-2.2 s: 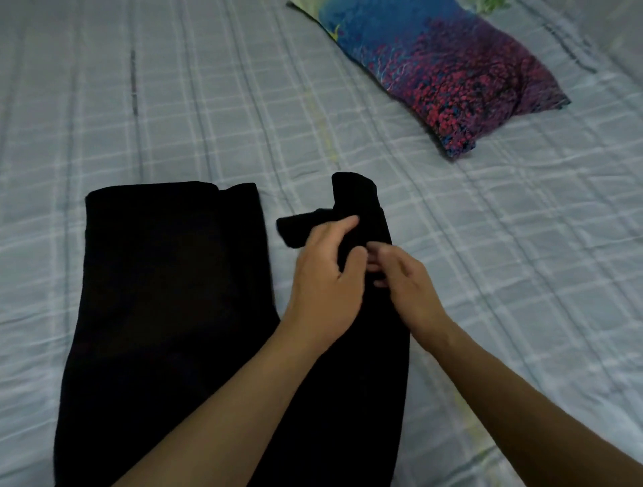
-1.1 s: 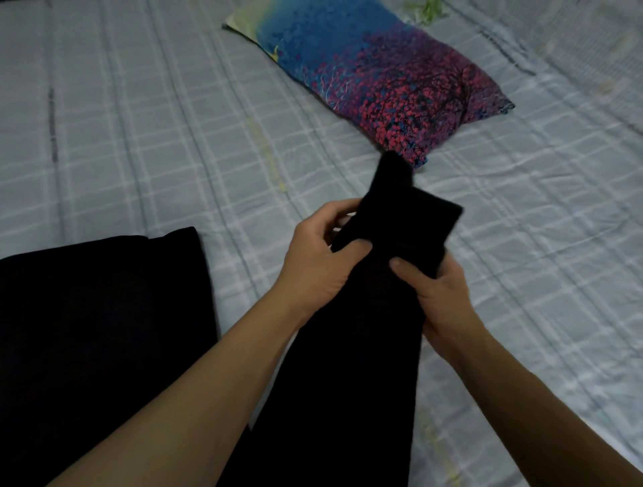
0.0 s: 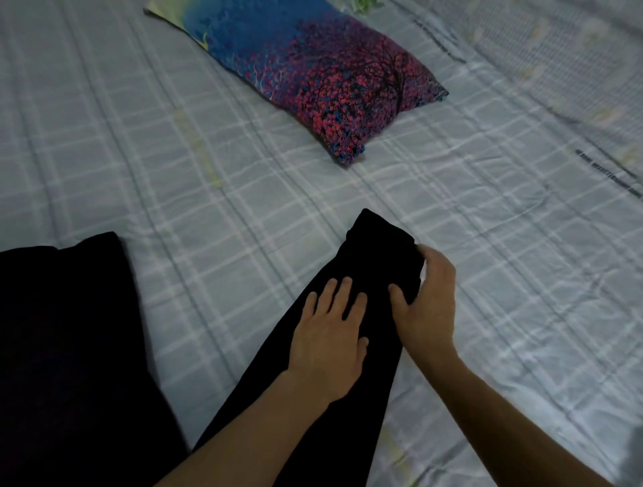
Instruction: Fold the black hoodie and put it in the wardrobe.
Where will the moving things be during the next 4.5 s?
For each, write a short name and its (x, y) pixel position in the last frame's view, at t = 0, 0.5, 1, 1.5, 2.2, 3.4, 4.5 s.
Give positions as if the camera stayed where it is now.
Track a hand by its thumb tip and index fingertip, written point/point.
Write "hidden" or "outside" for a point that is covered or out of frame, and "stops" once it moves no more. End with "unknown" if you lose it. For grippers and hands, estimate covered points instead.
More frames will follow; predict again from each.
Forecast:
black hoodie with white patch: (151, 442) outside (164, 482) (164, 482) outside outside outside
left hand: (363, 335)/(354, 298) (316, 413)/(305, 371) outside outside unknown
right hand: (392, 285)/(418, 248) (350, 312)/(373, 275) outside/(148, 479) outside outside unknown

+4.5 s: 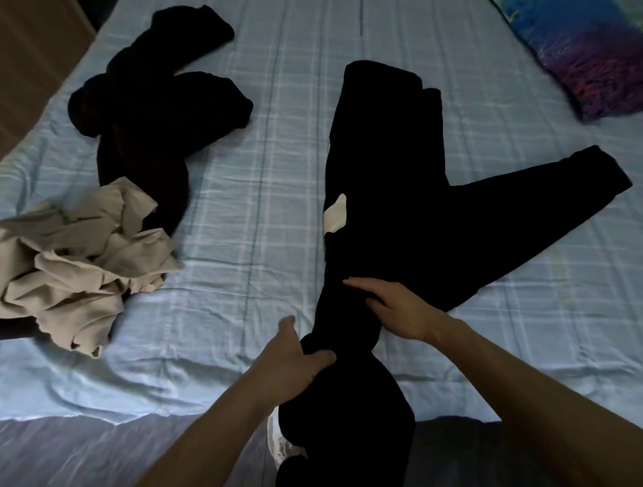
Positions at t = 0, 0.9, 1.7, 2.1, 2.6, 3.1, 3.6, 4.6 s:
black hoodie with white patch: (392, 241) (400, 208) (397, 192) (395, 196) (399, 186) (392, 194) (392, 194) (448, 191)
left hand: (337, 352)/(309, 321) (395, 216)/(390, 187) (380, 176)/(371, 152) (378, 166)/(377, 148) (367, 146)/(364, 128) (393, 188)/(382, 167) (507, 165)/(494, 147) (598, 165)/(588, 163)
right hand: (370, 298)/(346, 277) (420, 186)/(440, 171) (410, 198)/(418, 182) (418, 181)/(423, 180) (435, 177)/(460, 146) (397, 195)/(408, 171) (509, 189)/(513, 174) (582, 177)/(585, 175)

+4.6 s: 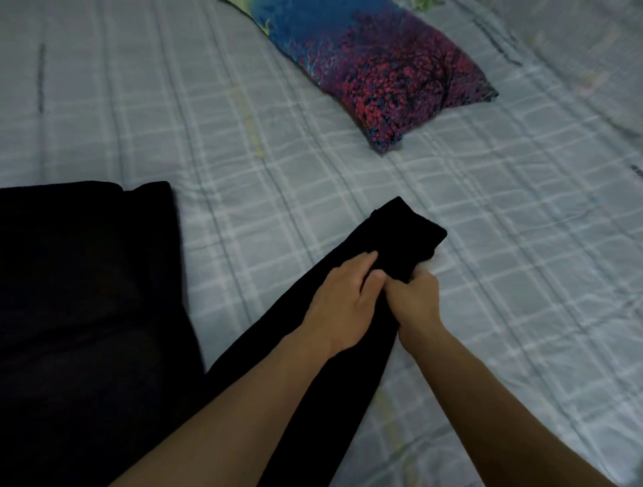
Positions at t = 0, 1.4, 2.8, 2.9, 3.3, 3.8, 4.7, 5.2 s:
black hoodie with white patch: (171, 402) (79, 364) (49, 484) (49, 484) (45, 476) outside (26, 281) (31, 266)
left hand: (380, 270)/(376, 251) outside outside outside outside outside outside outside
right hand: (376, 276)/(383, 265) (57, 351)/(73, 305) outside outside outside outside (51, 184)/(69, 154) (1, 199)/(43, 158)

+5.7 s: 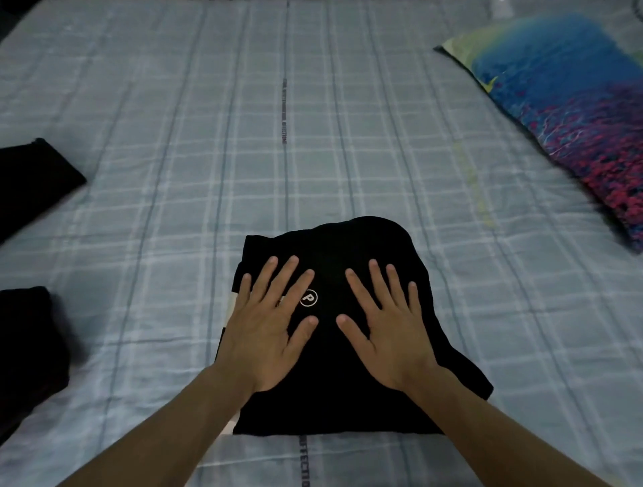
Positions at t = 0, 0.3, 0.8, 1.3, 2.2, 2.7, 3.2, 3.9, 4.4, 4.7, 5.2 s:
left hand: (311, 314)/(307, 272) (312, 312)/(306, 267) (309, 335)/(311, 292) (311, 338)/(314, 293) (258, 421)/(292, 352) unknown
right hand: (341, 314)/(352, 269) (343, 310)/(352, 269) (356, 393)/(362, 339) (353, 399)/(364, 333) (412, 424)/(381, 342) unknown

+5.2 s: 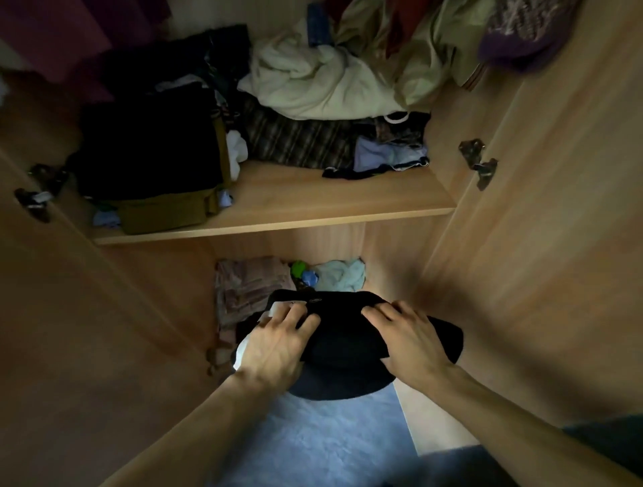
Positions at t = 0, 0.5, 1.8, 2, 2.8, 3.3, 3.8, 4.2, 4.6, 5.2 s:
black hoodie with white patch: (344, 339) (322, 315) (335, 281) (335, 304) (335, 313) stops
left hand: (297, 369)/(314, 321) (293, 329)/(304, 306) (315, 291)/(321, 281) (316, 320)/(324, 309) (319, 335)/(325, 318) (314, 346)/(322, 325) (326, 338)/(322, 321) (330, 329)/(326, 314) (335, 293)/(325, 285) (363, 258)/(354, 243)
right hand: (392, 374)/(368, 319) (347, 321)/(335, 297) (355, 295)/(349, 278) (349, 318)/(344, 308) (349, 337)/(343, 315) (343, 342)/(343, 321) (348, 336)/(349, 323) (355, 333)/(355, 319) (370, 306)/(369, 277) (412, 283)/(420, 232)

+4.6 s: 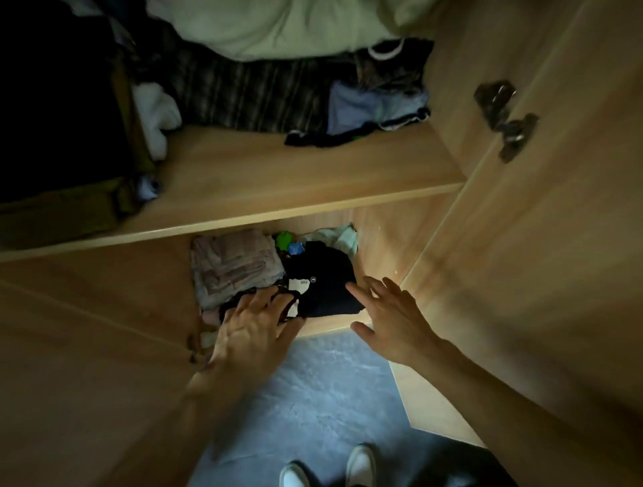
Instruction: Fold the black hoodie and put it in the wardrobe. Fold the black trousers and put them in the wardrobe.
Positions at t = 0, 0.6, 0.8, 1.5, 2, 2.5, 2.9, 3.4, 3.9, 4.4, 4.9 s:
left hand: (300, 318)/(293, 296) (317, 316)/(312, 269) (466, 432)/(436, 323) unknown
right hand: (351, 321)/(350, 279) (398, 361)/(414, 267) outside unknown

